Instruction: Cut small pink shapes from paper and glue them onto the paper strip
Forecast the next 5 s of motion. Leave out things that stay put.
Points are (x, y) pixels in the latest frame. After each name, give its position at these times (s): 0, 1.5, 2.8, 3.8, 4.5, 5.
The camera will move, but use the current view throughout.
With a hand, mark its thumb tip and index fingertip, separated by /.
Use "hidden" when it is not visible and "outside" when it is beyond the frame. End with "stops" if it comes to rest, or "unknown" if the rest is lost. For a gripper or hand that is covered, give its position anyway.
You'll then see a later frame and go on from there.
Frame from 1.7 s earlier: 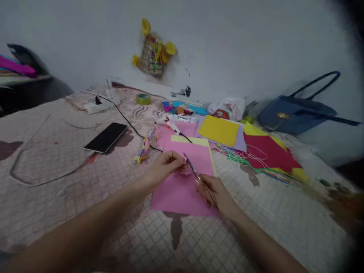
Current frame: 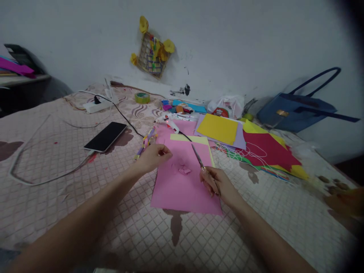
gold-handled scissors: (203, 168) (205, 165) (204, 163) (206, 161) (204, 166) (203, 165)
left hand: (173, 156)/(171, 158) (190, 171)/(187, 173) (192, 165)/(188, 169) (190, 167)/(186, 170) (189, 164)/(185, 168) (189, 164)/(185, 168)
right hand: (200, 170)/(203, 182) (202, 167)/(201, 177) (202, 165)/(199, 176) (198, 168)/(201, 174) (203, 166)/(198, 177) (202, 167)/(198, 178)

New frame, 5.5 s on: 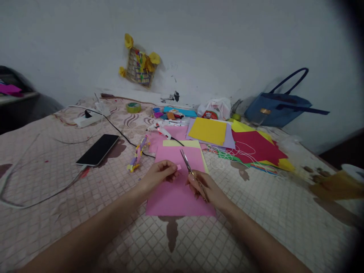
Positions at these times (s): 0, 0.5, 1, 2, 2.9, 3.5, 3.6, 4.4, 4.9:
gold-handled scissors: (191, 173) (189, 177) (188, 179) (189, 179) (195, 168) (189, 171) (190, 171) (196, 167) (195, 168)
small pink paper piece: (179, 168) (176, 166) (175, 164) (176, 164) (184, 178) (185, 183) stops
left hand: (179, 168)/(176, 171) (177, 166)/(175, 168) (175, 164)/(174, 167) (174, 166)/(174, 168) (184, 178)/(186, 175) (186, 183)/(188, 180) (186, 184)/(190, 179) (185, 179)/(184, 182) (185, 181)/(183, 185)
right hand: (189, 176)/(189, 185) (187, 179)/(188, 189) (184, 184)/(188, 193) (185, 185)/(193, 194) (189, 179)/(196, 186) (188, 185)/(193, 186) (188, 185)/(193, 185) (189, 179)/(191, 184) (189, 179)/(191, 185)

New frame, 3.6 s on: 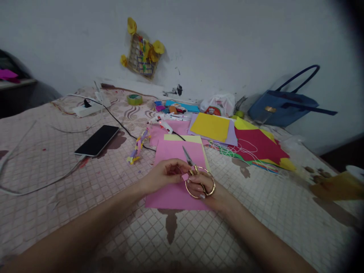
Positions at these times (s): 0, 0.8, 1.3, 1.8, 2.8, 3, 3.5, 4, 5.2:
gold-handled scissors: (192, 165) (198, 162) (197, 162) (195, 164) (188, 174) (188, 174) (188, 175) (188, 174) (192, 168)
small pink paper piece: (185, 176) (186, 175) (185, 177) (184, 177) (177, 158) stops
left hand: (188, 178)/(191, 173) (186, 173)/(185, 176) (187, 175)/(184, 179) (187, 176)/(183, 179) (176, 158)/(174, 161) (177, 158)/(174, 161) (176, 158)/(175, 162) stops
right hand: (189, 179)/(194, 180) (190, 173)/(192, 178) (190, 173)/(192, 179) (186, 174)/(190, 180) (184, 178)/(187, 188) (183, 180)/(187, 189) (182, 180)/(188, 189) (183, 180)/(188, 189) (189, 171)/(189, 182)

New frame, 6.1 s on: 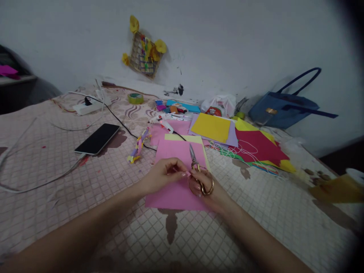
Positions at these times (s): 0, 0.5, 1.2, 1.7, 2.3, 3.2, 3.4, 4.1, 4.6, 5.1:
gold-handled scissors: (195, 165) (198, 163) (189, 175) stops
small pink paper piece: (188, 174) (186, 173) (178, 159) stops
left hand: (188, 175)/(188, 175) (187, 172)/(184, 175) (177, 159)/(176, 161) stops
right hand: (191, 170)/(194, 179) (190, 172)/(192, 180) (184, 181)/(190, 191) (183, 183)/(190, 191) (183, 182)/(190, 191) (185, 180)/(186, 190) (185, 179)/(187, 190) (185, 180)/(188, 190) stops

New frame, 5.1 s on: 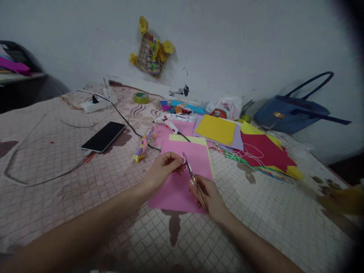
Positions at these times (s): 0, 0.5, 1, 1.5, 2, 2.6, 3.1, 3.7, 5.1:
gold-handled scissors: (193, 177) (193, 177) (193, 176) (193, 177) (203, 166) (200, 169) (202, 166) (195, 176) (195, 176)
small pink paper piece: (184, 160) (184, 160) (184, 160) (184, 160) (188, 169) (190, 180) (190, 172) (183, 157) (184, 160)
left hand: (184, 160)/(183, 163) (184, 160)/(183, 163) (184, 160)/(183, 163) (184, 160)/(183, 163) (190, 170)/(187, 173) (192, 178)/(191, 178) (191, 172)/(188, 174) (182, 157)/(181, 160) (184, 160)/(181, 162)
right hand: (188, 183)/(192, 191) (188, 182)/(192, 192) (188, 182)/(192, 192) (189, 182)/(192, 192) (195, 172)/(198, 181) (192, 181)/(196, 182) (194, 174)/(196, 181) (190, 180)/(195, 191) (189, 181)/(196, 191)

